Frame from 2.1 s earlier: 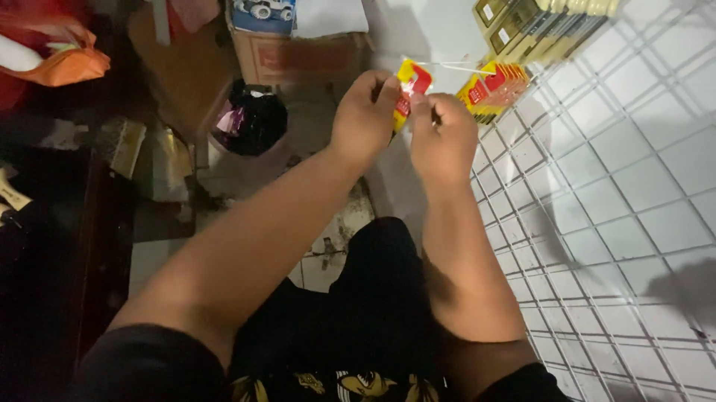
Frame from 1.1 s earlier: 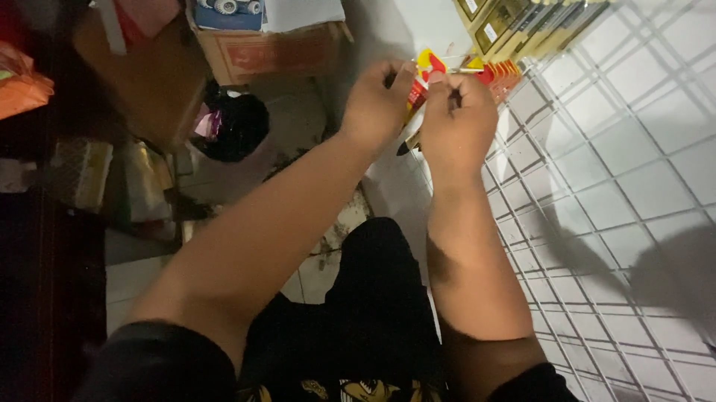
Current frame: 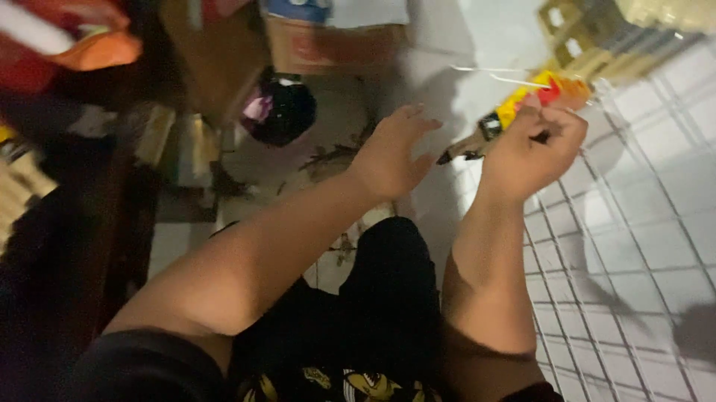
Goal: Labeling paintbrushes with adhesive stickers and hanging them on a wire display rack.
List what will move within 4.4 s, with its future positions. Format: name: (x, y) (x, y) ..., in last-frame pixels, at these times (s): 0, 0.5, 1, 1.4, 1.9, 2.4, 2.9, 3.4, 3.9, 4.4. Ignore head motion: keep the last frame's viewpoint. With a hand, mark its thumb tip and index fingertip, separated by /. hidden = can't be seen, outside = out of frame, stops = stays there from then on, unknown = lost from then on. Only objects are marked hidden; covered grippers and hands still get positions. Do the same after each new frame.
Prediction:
small paintbrush in yellow-red sleeve: (499, 121) (467, 113) stops
small paintbrush in yellow-red sleeve: hidden outside outside outside (43, 131) (64, 115) (26, 140) (33, 161) (78, 173) (95, 166)
left hand: (433, 155)/(440, 121) (241, 145)/(231, 119) (39, 198)/outside (10, 183)/outside (75, 180)/(23, 167) (62, 175)/(24, 153) (23, 163)/outside outside (32, 163)/(27, 149) (110, 184)/(113, 161)
right hand: (536, 98)/(540, 112) (356, 90)/(363, 100) (87, 154)/(97, 145) (42, 173)/(53, 162) (95, 156)/(96, 135) (107, 145)/(112, 130) (125, 166)/(97, 155) (132, 187)/(96, 167) (93, 177)/(105, 159) (104, 196)/(89, 169)

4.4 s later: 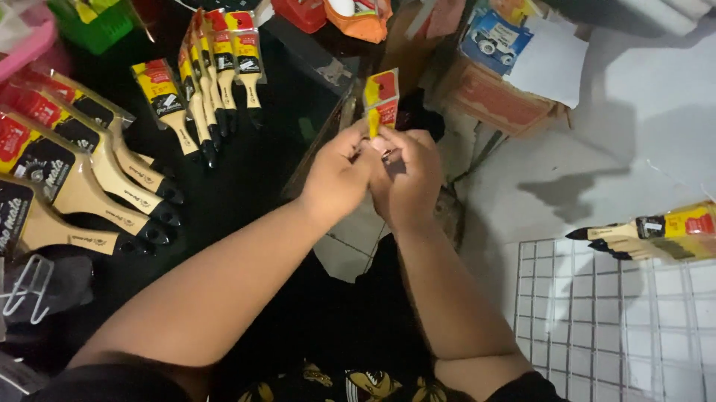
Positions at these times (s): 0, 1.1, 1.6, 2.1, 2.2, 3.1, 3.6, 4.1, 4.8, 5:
small paintbrush in yellow-red sleeve: (379, 125) (402, 153) (402, 160) (375, 143) (379, 149) (389, 155) (400, 155) (405, 163) (421, 163) (423, 168)
left hand: (376, 143)/(377, 125) (390, 151)/(396, 139) (410, 208)/(415, 146) (392, 183)/(393, 139) (392, 188)/(391, 139) (382, 173)/(391, 149) (388, 179)/(399, 163) (390, 176)/(401, 168) (393, 183)/(398, 183) (401, 184)/(401, 181)
right hand: (365, 148)/(379, 126) (401, 157)/(410, 169) (477, 149)/(441, 148) (425, 162)/(417, 155) (398, 170)/(391, 151) (393, 173)/(424, 139) (394, 164)/(484, 117) (418, 154)/(468, 118) (453, 152)/(456, 154) (451, 161)/(450, 165)

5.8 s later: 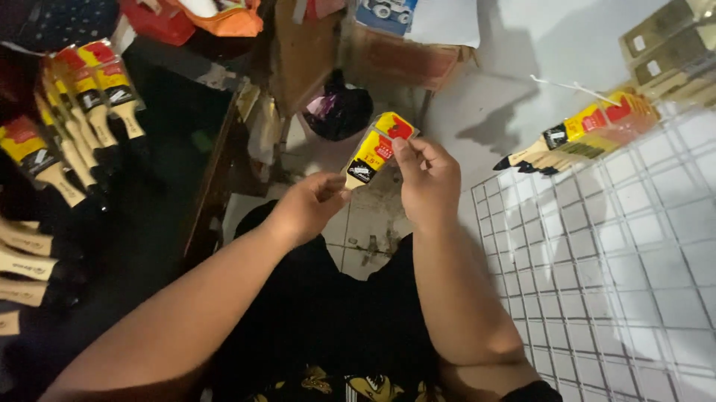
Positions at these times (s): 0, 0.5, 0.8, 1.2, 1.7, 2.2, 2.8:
small paintbrush in yellow-red sleeve: (366, 165) (435, 152) (476, 142) (530, 130) (537, 128) (544, 131) (577, 133)
left hand: (345, 195)/(344, 182) (443, 114)/(444, 117) (485, 107)/(483, 112) (543, 98)/(544, 103) (550, 94)/(548, 104) (555, 100)/(553, 107) (569, 150)/(575, 118)
right hand: (394, 143)/(397, 151) (463, 134)/(461, 141) (510, 128)/(503, 137) (562, 117)/(555, 122) (570, 118)/(563, 123) (579, 124)/(567, 126) (606, 129)/(597, 133)

